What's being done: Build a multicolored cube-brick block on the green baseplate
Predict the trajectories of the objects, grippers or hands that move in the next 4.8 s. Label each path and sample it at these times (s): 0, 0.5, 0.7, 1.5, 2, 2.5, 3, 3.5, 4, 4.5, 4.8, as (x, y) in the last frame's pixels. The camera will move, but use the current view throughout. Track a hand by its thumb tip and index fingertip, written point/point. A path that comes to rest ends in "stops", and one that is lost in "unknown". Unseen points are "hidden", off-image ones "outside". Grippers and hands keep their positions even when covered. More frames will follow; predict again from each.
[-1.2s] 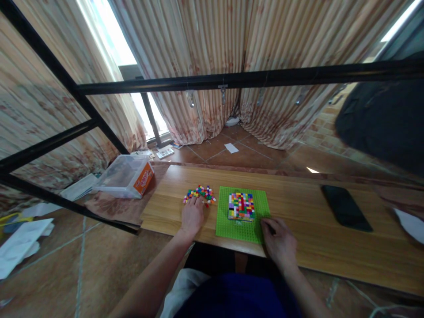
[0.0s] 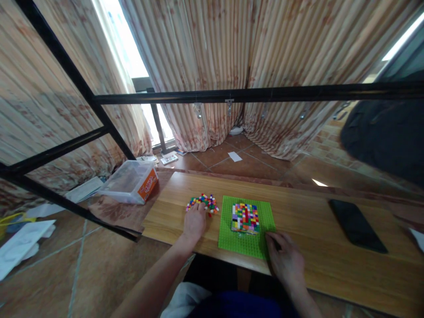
small red cube brick: hidden (222, 211) (232, 211) (241, 208) hidden hidden hidden hidden hidden hidden hidden
left hand: (204, 211)/(206, 210) (221, 212)/(225, 214) (230, 211)/(237, 214) (239, 210)/(245, 205) (238, 210)/(245, 204) (238, 208)/(245, 202) (238, 207)/(243, 198) (237, 209)/(245, 202) (211, 206)/(218, 203) (210, 219)/(213, 219) (214, 215)/(219, 215)

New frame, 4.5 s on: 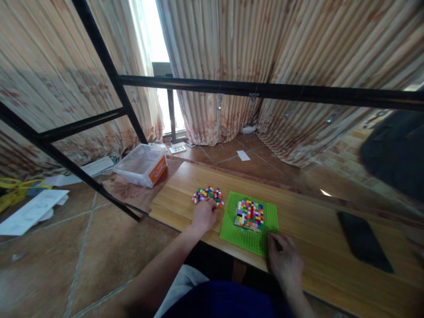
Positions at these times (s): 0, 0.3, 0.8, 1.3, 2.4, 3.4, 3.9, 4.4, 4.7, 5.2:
small pale cube brick: (223, 204) (222, 202) (245, 204) (247, 204) hidden hidden hidden hidden hidden hidden
left hand: (214, 209)/(216, 210) (219, 206)/(223, 207) (241, 205)/(246, 205) (245, 206)/(247, 208) (243, 204)/(248, 207) (208, 204)/(213, 203) (215, 203)/(216, 206) (212, 206)/(214, 209) (212, 207)/(215, 208) (211, 202)/(214, 199)

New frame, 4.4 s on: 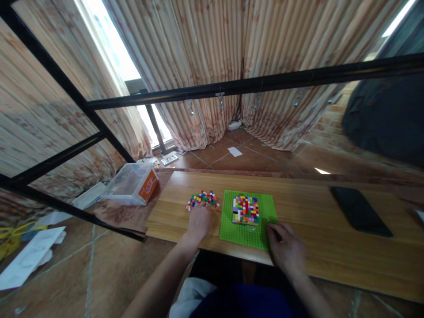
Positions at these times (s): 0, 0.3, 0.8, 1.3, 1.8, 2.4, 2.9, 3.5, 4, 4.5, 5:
left hand: (209, 211)/(212, 213) (209, 212)/(213, 213) (206, 207)/(210, 203) (231, 205)/(239, 205) (239, 206)/(245, 200) (239, 205)/(244, 195) (237, 203)/(242, 194) (238, 203)/(242, 195) (238, 204)/(241, 196) (208, 209)/(214, 206) (209, 209)/(213, 210)

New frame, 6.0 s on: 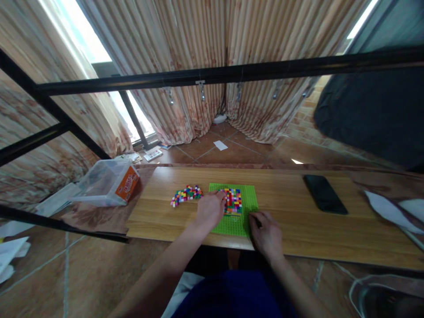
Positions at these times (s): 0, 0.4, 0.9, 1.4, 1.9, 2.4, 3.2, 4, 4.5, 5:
small cube brick: hidden hidden hidden hidden hidden hidden (213, 199) (225, 200) stops
left hand: (223, 200)/(225, 201) (222, 200)/(227, 198) (222, 195)/(225, 194) (226, 197)/(226, 194) (214, 189)/(217, 190) (200, 206)/(201, 204) (211, 202)/(214, 203) (224, 203)/(226, 204) stops

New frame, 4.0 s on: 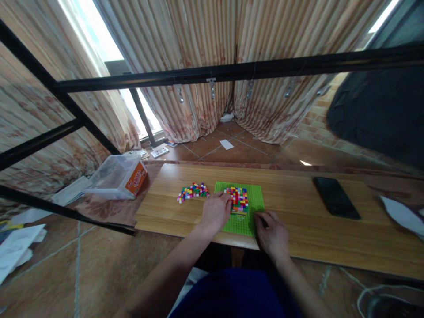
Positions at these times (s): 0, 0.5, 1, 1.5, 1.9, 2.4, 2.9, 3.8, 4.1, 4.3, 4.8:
green baseplate with multicolored brick block: (238, 207) (238, 207) (238, 207) (238, 207) (238, 207) (238, 207) (238, 207) (247, 205) (245, 200) (239, 200) (233, 199)
left hand: (230, 201)/(232, 202) (229, 201)/(232, 200) (230, 201)/(233, 203) (230, 201)/(234, 202) (226, 200)/(232, 199) (232, 197)/(230, 197) (223, 193)/(224, 198) (174, 186)/(177, 186) stops
right hand: (257, 216)/(254, 216) (257, 216)/(254, 216) (257, 216)/(254, 216) (257, 217)/(254, 217) (257, 216)/(254, 216) (257, 216)/(255, 216) (257, 216)/(255, 216) (237, 204)/(248, 181) (248, 205)/(241, 178) (249, 209)/(231, 184) (217, 200)/(213, 191)

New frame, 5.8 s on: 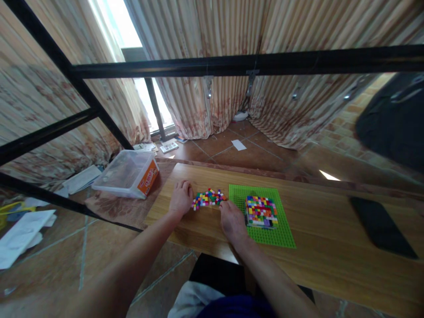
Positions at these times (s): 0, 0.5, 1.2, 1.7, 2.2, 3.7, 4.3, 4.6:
small white cube brick: hidden hidden (219, 214) (281, 218) (271, 213) hidden hidden hidden
right hand: (224, 207)/(219, 211) (223, 211)/(218, 212) (221, 216)/(216, 217) (285, 219)/(278, 215) (273, 212)/(271, 206) (271, 220)/(268, 215) (221, 205)/(216, 204) (219, 206)/(216, 206)

